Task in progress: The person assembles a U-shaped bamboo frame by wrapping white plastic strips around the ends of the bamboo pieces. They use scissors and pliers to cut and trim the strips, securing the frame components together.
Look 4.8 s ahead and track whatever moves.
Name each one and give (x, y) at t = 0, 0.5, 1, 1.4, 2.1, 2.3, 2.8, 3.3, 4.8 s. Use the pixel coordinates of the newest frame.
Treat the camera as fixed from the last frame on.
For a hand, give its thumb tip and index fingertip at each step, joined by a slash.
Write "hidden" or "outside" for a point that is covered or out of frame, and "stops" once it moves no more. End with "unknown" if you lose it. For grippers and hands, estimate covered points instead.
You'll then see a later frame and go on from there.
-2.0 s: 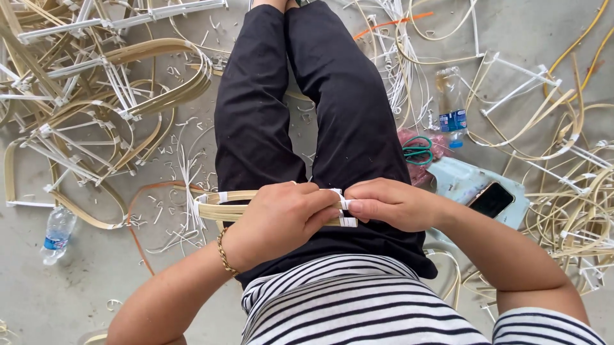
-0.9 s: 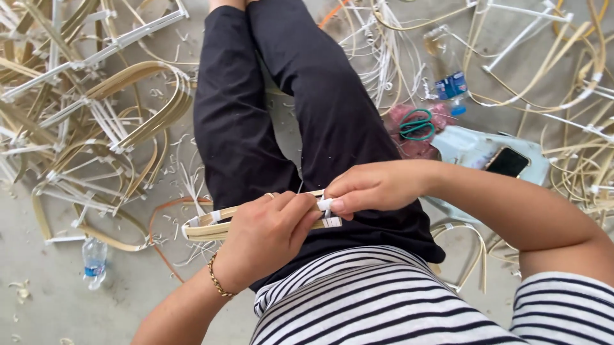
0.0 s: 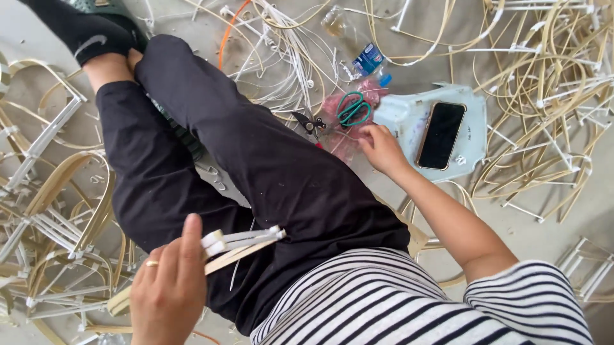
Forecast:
U-shaped bamboo frame with white wrapped bands: (201, 264) (91, 292) (137, 302) (180, 316) (236, 327) (238, 328) (257, 316) (250, 295) (160, 318)
red and grey handled pruning shears: (313, 128) (313, 128) (312, 125) (279, 181) (314, 173) (282, 217) (278, 223) (274, 201) (279, 254)
left hand: (206, 251)/(196, 219) (77, 243)/(83, 230) (159, 235)/(165, 211) (191, 230)/(201, 203) (224, 229)/(233, 208) (226, 230)/(235, 212) (239, 226)/(247, 212) (237, 210)/(244, 202) (186, 298)/(169, 267)
right hand: (357, 140)/(357, 134) (342, 141)/(347, 130) (345, 128)/(346, 116) (322, 159)/(305, 138) (336, 213)/(319, 186) (325, 242)/(282, 197) (325, 242)/(275, 199) (306, 206)/(283, 182) (208, 255)/(226, 260)

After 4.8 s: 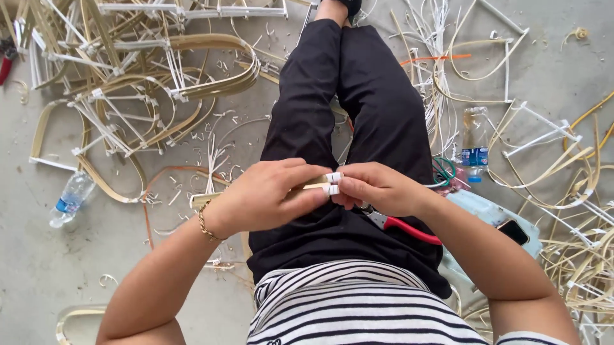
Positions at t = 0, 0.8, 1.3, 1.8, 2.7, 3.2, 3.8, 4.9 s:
U-shaped bamboo frame with white wrapped bands: (269, 194) (269, 204) (275, 179) (276, 228) (300, 262) (329, 265) (318, 244) (393, 135)
red and grey handled pruning shears: (389, 220) (389, 220) (381, 212) (420, 192) (399, 209) (407, 213) (403, 215) (378, 227)
left hand: (318, 193)/(326, 163) (325, 208)/(318, 202) (327, 188)/(325, 158) (305, 135)/(323, 110) (351, 175)/(365, 174) (371, 188)/(379, 188) (374, 189)/(384, 194) (303, 147)/(305, 130)
right hand: (343, 180)/(339, 196) (336, 203)/(351, 215) (390, 233)/(390, 190) (416, 242)/(408, 216) (404, 251)/(397, 187) (415, 262)/(410, 196) (411, 248)/(405, 217) (379, 199)/(384, 192)

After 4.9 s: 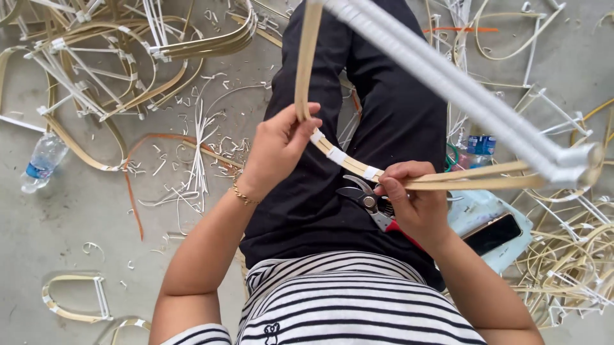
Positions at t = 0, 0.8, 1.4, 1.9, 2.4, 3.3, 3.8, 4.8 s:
U-shaped bamboo frame with white wrapped bands: (413, 110) (438, 110) (326, 58) (322, 69) (305, 63) (319, 73) outside (365, 153)
left hand: (309, 116)/(312, 97) (321, 135)/(325, 116) (254, 76)/(277, 92) (256, 74)/(271, 103) (309, 79)/(298, 77) (315, 73)/(290, 75) outside (334, 116)/(342, 96)
right hand: (387, 181)/(393, 173) (415, 162)/(427, 132) (358, 123)/(362, 91) (375, 68)/(371, 88) (338, 75)/(342, 73) (340, 69)/(334, 86) (373, 85)/(395, 24) (386, 147)/(387, 116)

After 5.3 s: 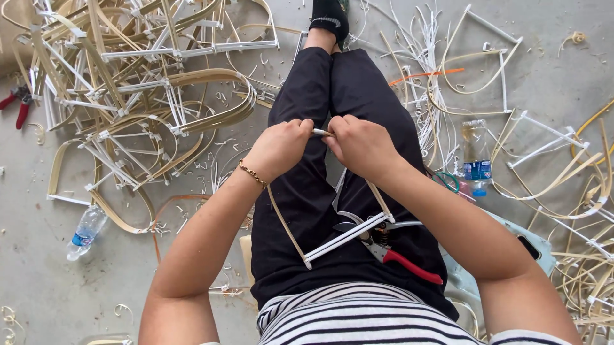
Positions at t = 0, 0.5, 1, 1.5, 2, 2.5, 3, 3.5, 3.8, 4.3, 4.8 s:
U-shaped bamboo frame with white wrapped bands: (328, 192) (327, 197) (327, 158) (348, 193) (349, 190) (327, 208) (325, 206) (361, 190) (348, 210) (340, 203) (360, 169)
left hand: (307, 135)/(302, 134) (304, 140)/(302, 141) (305, 168)/(307, 141) (333, 198)/(327, 193) (328, 195)/(323, 191) (323, 236)/(322, 232) (318, 220)/(316, 215) (327, 225)/(316, 224) (328, 220)/(321, 227) (328, 200)/(323, 211) (315, 184)/(318, 152)
right hand: (326, 140)/(335, 134) (330, 140)/(333, 141) (368, 167)/(361, 160) (367, 210)/(375, 206) (364, 205)/(365, 197) (356, 227)/(359, 229) (347, 208)/(348, 216) (353, 216)/(353, 215) (347, 227)/(345, 218) (337, 218)/(335, 203) (403, 174)/(392, 167)

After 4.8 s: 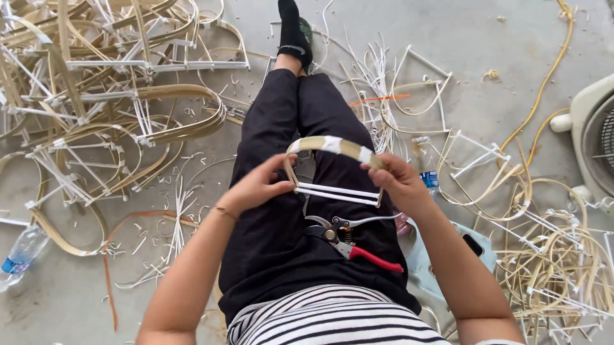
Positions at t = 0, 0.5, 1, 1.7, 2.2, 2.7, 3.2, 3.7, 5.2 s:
U-shaped bamboo frame with white wrapped bands: (336, 171) (259, 92) hidden hidden hidden hidden hidden hidden hidden
thin bamboo arch with white crossbar: (420, 80) (420, 80) (420, 80) (420, 80) (465, 61) (337, 134) (303, 150) (301, 133) (298, 139)
thin bamboo arch with white crossbar: (413, 109) (413, 109) (413, 109) (413, 109) (438, 86) (328, 124) (299, 141) (303, 127) (315, 125)
left hand: (293, 186)/(295, 156) (224, 128)/(231, 122) (268, 146)/(243, 120) (287, 136)/(273, 120) (310, 131)/(291, 98) (290, 133)/(275, 103) (266, 143)/(271, 142) (251, 149)/(271, 145) (255, 151)/(268, 148)
right hand: (375, 173)/(365, 168) (431, 137)/(425, 123) (429, 170)/(426, 168) (409, 133)/(414, 113) (473, 72)/(473, 68) (361, 69)/(351, 68) (340, 156)/(339, 142) (343, 134)/(340, 121) (327, 143)/(329, 125)

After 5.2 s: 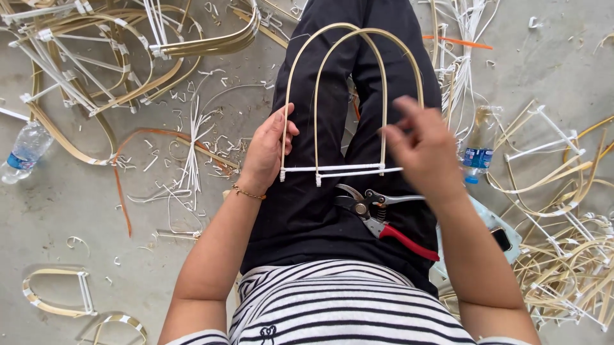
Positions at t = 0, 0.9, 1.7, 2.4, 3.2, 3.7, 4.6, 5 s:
thin bamboo arch with white crossbar: (336, 103) (338, 101) (353, 138) (354, 121) (344, 99) (347, 105) stops
thin bamboo arch with white crossbar: (369, 107) (343, 99) (339, 106) (339, 106) (347, 97) (350, 102) stops
left hand: (277, 114)/(294, 107) (282, 114)/(295, 105) (298, 122)/(309, 103) (306, 99)/(314, 89) (291, 117)/(284, 89) (289, 123)/(294, 102) (288, 115)/(294, 100) (291, 120)/(296, 101)
right hand: (379, 141)/(390, 112) (386, 121)/(395, 106) (404, 151)/(403, 139) (399, 129)/(397, 126) (390, 126)/(392, 106) (396, 130)/(397, 110) (392, 129)/(391, 107) (394, 129)/(396, 107)

